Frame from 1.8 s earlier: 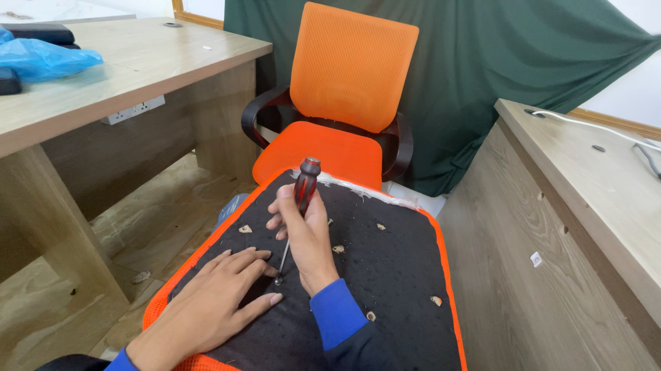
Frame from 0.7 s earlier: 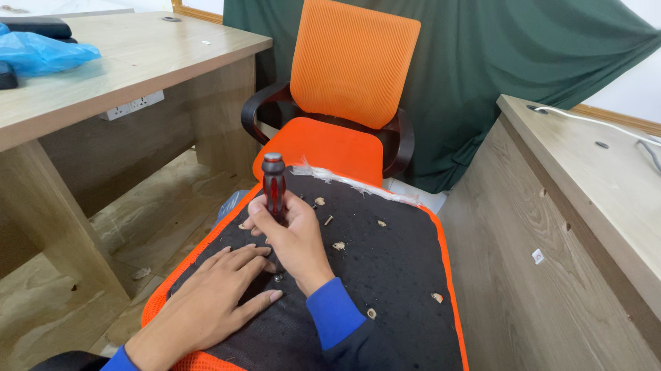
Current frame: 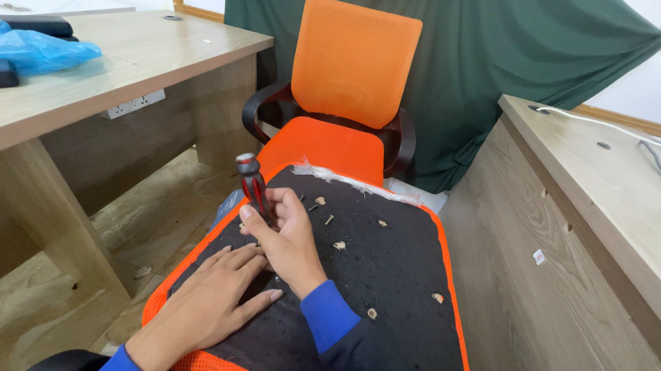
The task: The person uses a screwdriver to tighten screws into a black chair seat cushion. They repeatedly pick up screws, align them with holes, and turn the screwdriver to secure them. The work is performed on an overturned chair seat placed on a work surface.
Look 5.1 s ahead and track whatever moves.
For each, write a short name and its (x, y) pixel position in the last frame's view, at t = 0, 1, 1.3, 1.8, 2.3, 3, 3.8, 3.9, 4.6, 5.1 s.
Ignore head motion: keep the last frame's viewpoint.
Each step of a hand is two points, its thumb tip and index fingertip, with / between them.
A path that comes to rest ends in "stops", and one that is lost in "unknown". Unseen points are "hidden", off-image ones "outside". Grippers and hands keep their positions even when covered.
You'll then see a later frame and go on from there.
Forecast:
red and black screwdriver: (259, 201) (288, 206) (302, 209) (302, 211) (305, 201) (298, 210) (278, 203) (277, 197) (414, 222) (384, 236)
dark metal screw: hidden hidden (311, 299) (311, 299) (311, 299) (311, 299) (311, 299) (311, 299) (311, 299) (326, 313)
left hand: (275, 295)/(268, 261) (275, 296)/(273, 265) (275, 296)/(274, 266) (275, 296)/(273, 267) (275, 297)/(274, 266) (275, 297)/(274, 268) (273, 295)/(271, 266) (272, 294)/(272, 264) (297, 323)/(297, 273) (321, 329)/(325, 305)
right hand: (248, 205)/(254, 196) (292, 182)/(286, 176) (315, 177)/(301, 174) (313, 179)/(300, 173) (287, 182)/(289, 181) (312, 178)/(290, 180) (269, 190)/(272, 181) (272, 193)/(269, 176) (455, 192)/(422, 187) (412, 205)/(384, 202)

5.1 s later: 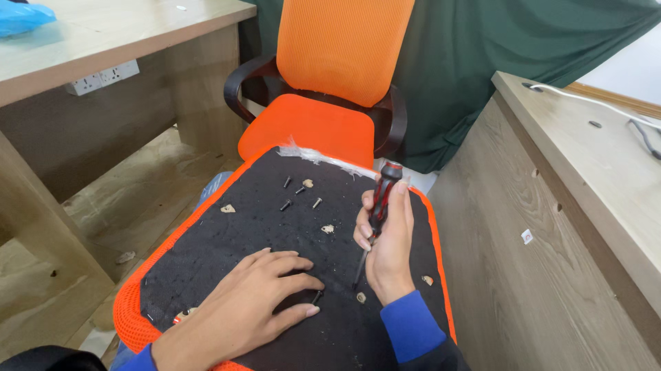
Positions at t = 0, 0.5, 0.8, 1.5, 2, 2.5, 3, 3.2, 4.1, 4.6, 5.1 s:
red and black screwdriver: (377, 217) (383, 224) (383, 229) (376, 235) (382, 239) (400, 249) (439, 255) (435, 252) (448, 270) (443, 269) (432, 248)
dark metal screw: (287, 182) (287, 182) (287, 182) hidden hidden hidden (374, 302) (372, 302) (366, 298) (365, 297) (370, 289)
dark metal screw: (317, 297) (318, 293) (320, 269) stops
left hand: (312, 313)/(316, 289) (307, 306)/(314, 286) (284, 277)/(289, 247) (288, 193)/(297, 183) (295, 188)/(296, 180) (337, 217)/(340, 212) (375, 312)/(374, 300) (378, 316)/(373, 298) (369, 346)/(378, 291) (344, 345)/(373, 309) outside/(372, 292)
right hand: (407, 185)/(377, 182) (419, 194)/(383, 194) (418, 197)/(383, 198) (406, 202)/(372, 204) (415, 208)/(378, 208) (440, 220)/(406, 216) (492, 234)/(464, 217) (480, 231)/(460, 212) (493, 257)/(483, 235) (488, 250)/(477, 232) (444, 237)/(461, 216)

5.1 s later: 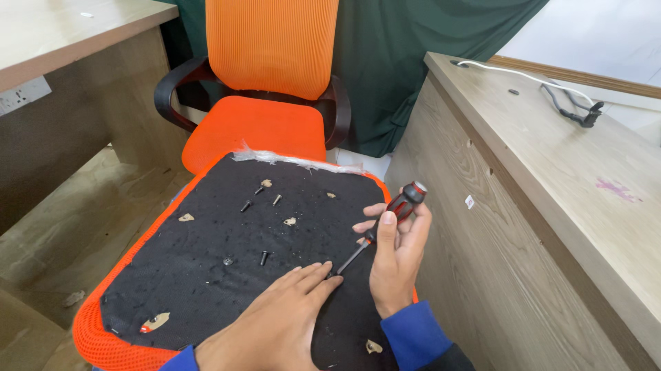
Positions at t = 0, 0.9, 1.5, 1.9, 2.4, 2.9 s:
red and black screwdriver: (381, 226) (378, 230) (362, 224) (364, 229) (355, 218) (353, 211)
left hand: (331, 370)/(333, 278) (331, 352)/(315, 280) (328, 349)/(316, 279) (322, 360)/(312, 277) (304, 359)/(318, 283) outside/(325, 277)
right hand: (390, 214)/(403, 192) (374, 229)/(416, 199) (375, 220)/(359, 201) (378, 216)/(359, 202) (373, 211)/(347, 198) (364, 205)/(343, 193)

